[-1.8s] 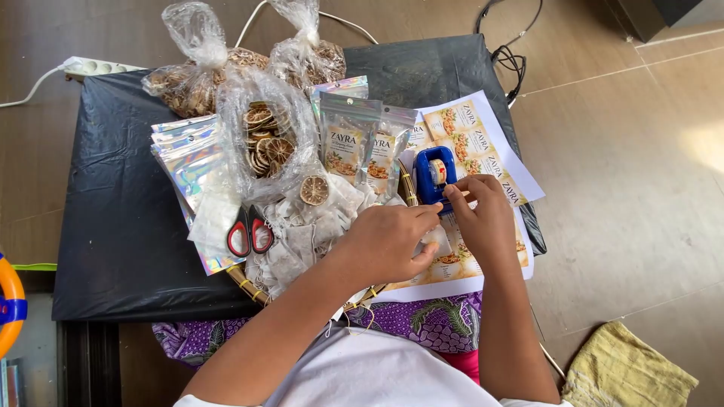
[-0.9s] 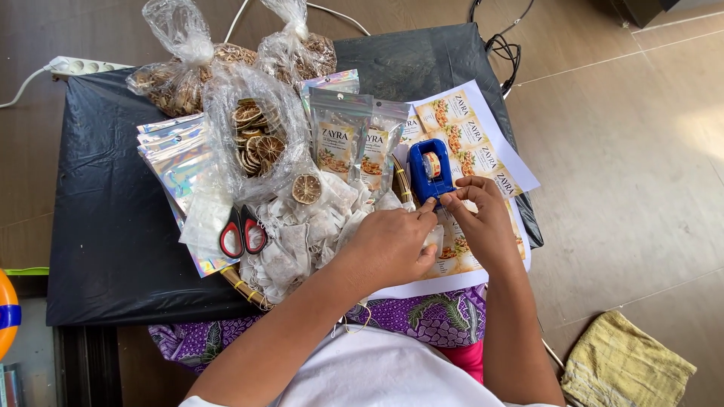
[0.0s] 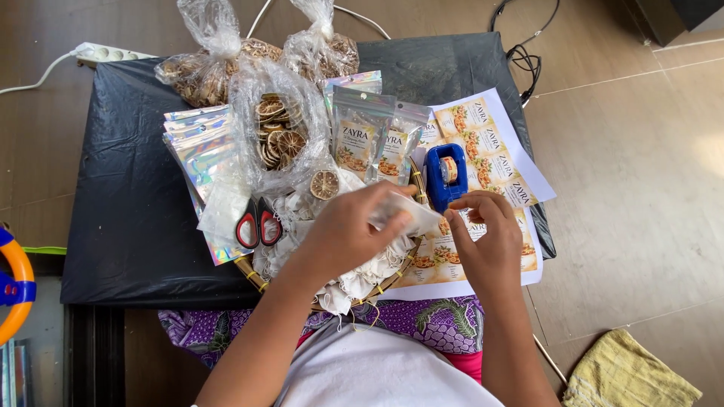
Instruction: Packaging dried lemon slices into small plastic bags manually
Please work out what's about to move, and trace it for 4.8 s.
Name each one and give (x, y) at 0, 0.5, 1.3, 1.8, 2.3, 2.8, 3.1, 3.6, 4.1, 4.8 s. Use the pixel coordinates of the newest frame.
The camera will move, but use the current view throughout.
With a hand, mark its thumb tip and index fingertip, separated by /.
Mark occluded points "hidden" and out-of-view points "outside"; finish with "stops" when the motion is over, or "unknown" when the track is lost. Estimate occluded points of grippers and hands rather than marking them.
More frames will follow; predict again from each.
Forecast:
small clear bag with lemon slice and tea bag: (407, 215) (327, 190) (326, 197) (328, 198) (323, 197) (329, 213) (331, 218) (331, 218) (335, 192) (328, 213)
left hand: (405, 220)/(406, 206) (318, 194)/(320, 176) (323, 206)/(329, 184) (324, 209)/(330, 187) (311, 206)/(318, 185) (317, 203)/(320, 197) (317, 207)/(309, 221) (318, 209)/(311, 223) (332, 222)/(321, 183) (321, 211)/(326, 199)
right hand: (450, 210)/(455, 207) (343, 201)/(357, 165) (340, 207)/(360, 191) (337, 204)/(358, 196) (336, 205)/(356, 183) (344, 205)/(353, 201) (343, 206)/(355, 210) (347, 204)/(350, 201) (343, 214)/(352, 200) (338, 217)/(342, 198)

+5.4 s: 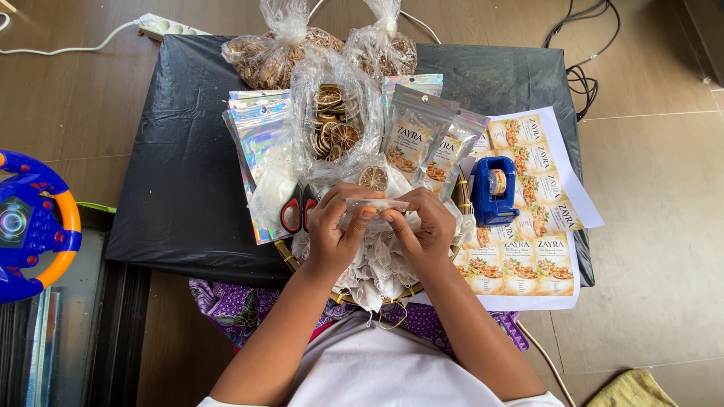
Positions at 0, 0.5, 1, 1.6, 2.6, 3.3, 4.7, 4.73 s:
small clear bag with lemon slice and tea bag: (377, 210) (379, 211) (373, 211) (375, 206) (380, 204) (375, 190) stops
left hand: (369, 205)/(379, 198) (365, 205)/(381, 195) (350, 193)/(357, 205) (351, 192)/(356, 199) (357, 204)/(369, 196) (376, 210)/(369, 173) stops
right hand: (385, 211)/(399, 214) (393, 209)/(400, 214) (384, 215)/(388, 202) (394, 207)/(395, 207) (392, 206)/(400, 202) (387, 204)/(391, 188) (412, 209)/(422, 183) (410, 206)/(424, 181)

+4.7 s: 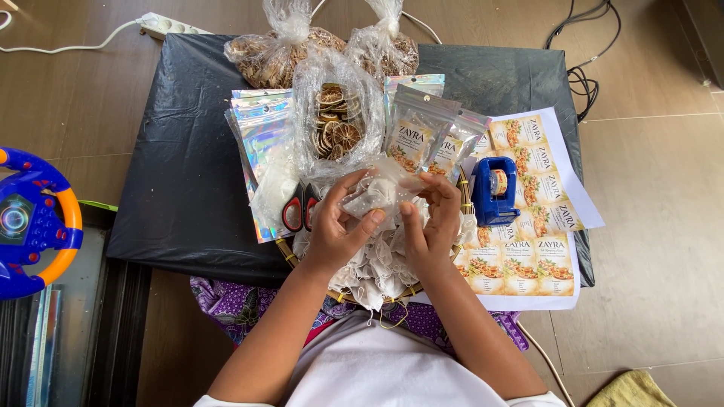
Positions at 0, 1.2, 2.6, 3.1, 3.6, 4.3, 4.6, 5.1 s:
small clear bag with lemon slice and tea bag: (381, 192) (385, 196) (388, 206) stops
left hand: (380, 213)/(369, 174) (367, 193)/(365, 192) (360, 191)/(374, 202) (368, 200)/(371, 201) (363, 198)/(369, 200) (363, 203)/(374, 207) (362, 201)/(373, 203) (374, 203)/(368, 179)
right hand: (412, 205)/(425, 181) (404, 194)/(418, 173) (415, 189)/(409, 201) (417, 190)/(413, 201) (417, 191)/(408, 202) (420, 192)/(430, 192) (402, 208)/(404, 179) (391, 204)/(402, 183)

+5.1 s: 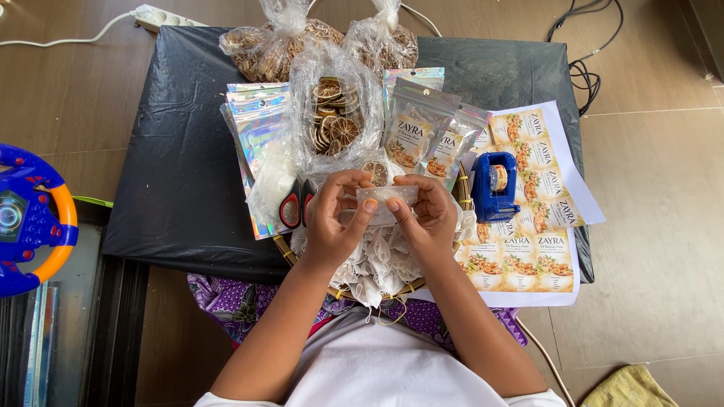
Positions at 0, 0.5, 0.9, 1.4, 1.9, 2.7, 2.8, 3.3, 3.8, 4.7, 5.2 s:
small clear bag with lemon slice and tea bag: (385, 205) (382, 212) (383, 211) (376, 203) (379, 194) (392, 184) (391, 189) (365, 193) (376, 195) (387, 166) (351, 176)
left hand: (373, 200)/(367, 176) (381, 201)/(379, 200) (370, 192)/(376, 199) (362, 191)/(370, 184) (374, 201)/(365, 163) (369, 202)/(358, 175) (380, 208)/(374, 184) (371, 200)/(366, 185) (378, 199)/(368, 183) (285, 163)/(285, 152) (258, 166)/(242, 158)
right hand: (390, 200)/(401, 179) (387, 198)/(391, 190) (395, 192)/(391, 192) (381, 204)/(387, 182) (403, 194)/(408, 168) (406, 192)/(421, 181) (395, 203)/(410, 183) (393, 204)/(406, 178) (403, 192)/(405, 189) (401, 165)/(413, 147) (344, 184)/(348, 155)

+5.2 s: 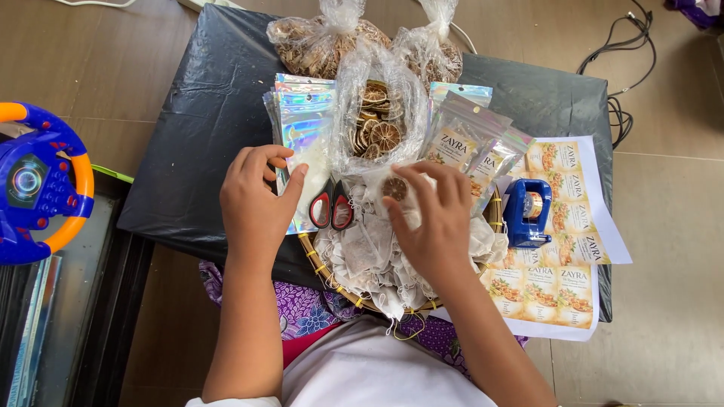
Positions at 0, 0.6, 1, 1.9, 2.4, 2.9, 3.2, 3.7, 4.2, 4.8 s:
small clear bag with lemon slice and tea bag: (394, 189) (373, 184) stops
empty dotted translucent plastic bag: (311, 170) (310, 170) (304, 173) (406, 218) (413, 217) (412, 221) (420, 215) (421, 218) (419, 224) (417, 227)
left hand: (301, 166)/(287, 155) (304, 170)/(298, 174) (282, 158)/(278, 163) (416, 209)/(413, 197) (401, 212)/(389, 217) (397, 211)/(390, 219) (401, 219)/(397, 222) (406, 222)/(397, 226) (417, 229)/(403, 235) (416, 230)/(405, 237)
right hand: (386, 195)/(397, 167) (318, 243)/(320, 209) (319, 242)/(322, 211) (437, 207)/(441, 205) (437, 207)/(451, 212) (431, 229)/(428, 209) (420, 226)/(425, 224) (432, 233)/(429, 231) (427, 228)/(431, 227) (424, 231)/(430, 224)

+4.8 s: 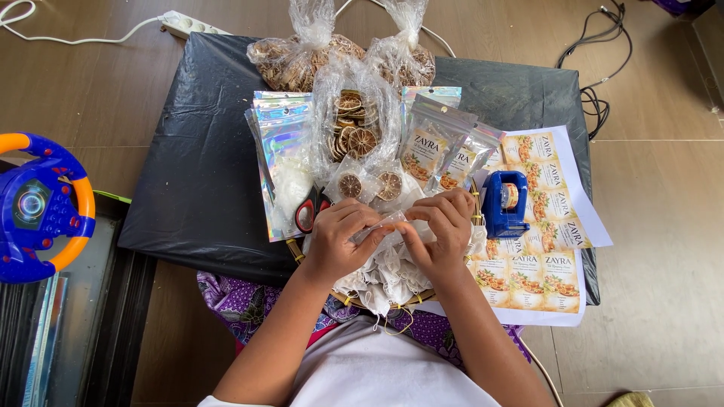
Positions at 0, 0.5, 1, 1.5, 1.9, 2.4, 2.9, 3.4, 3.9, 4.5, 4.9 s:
empty dotted translucent plastic bag: (391, 220) (396, 222) (388, 219) (387, 214) (387, 212) (368, 193) (365, 187) stops
white tea bag: hidden hidden hidden hidden hidden hidden hidden (385, 225) (382, 224) (398, 211) (414, 200)
left hand: (389, 222)/(381, 230) (389, 221)/(381, 231) (377, 214)/(373, 222) (385, 215)/(381, 218) (383, 212)/(382, 215) (339, 190)/(345, 199) (339, 188)/(340, 197) (339, 189)/(337, 195) stops
right hand: (398, 224)/(406, 218) (410, 222)/(405, 221) (396, 219)/(400, 215) (394, 215)/(395, 214) (394, 216)/(393, 208) (432, 197)/(453, 172) (421, 191)/(442, 159) (397, 237)/(376, 230) (387, 243)/(373, 216) (417, 201)/(412, 196) (446, 190)/(430, 183)

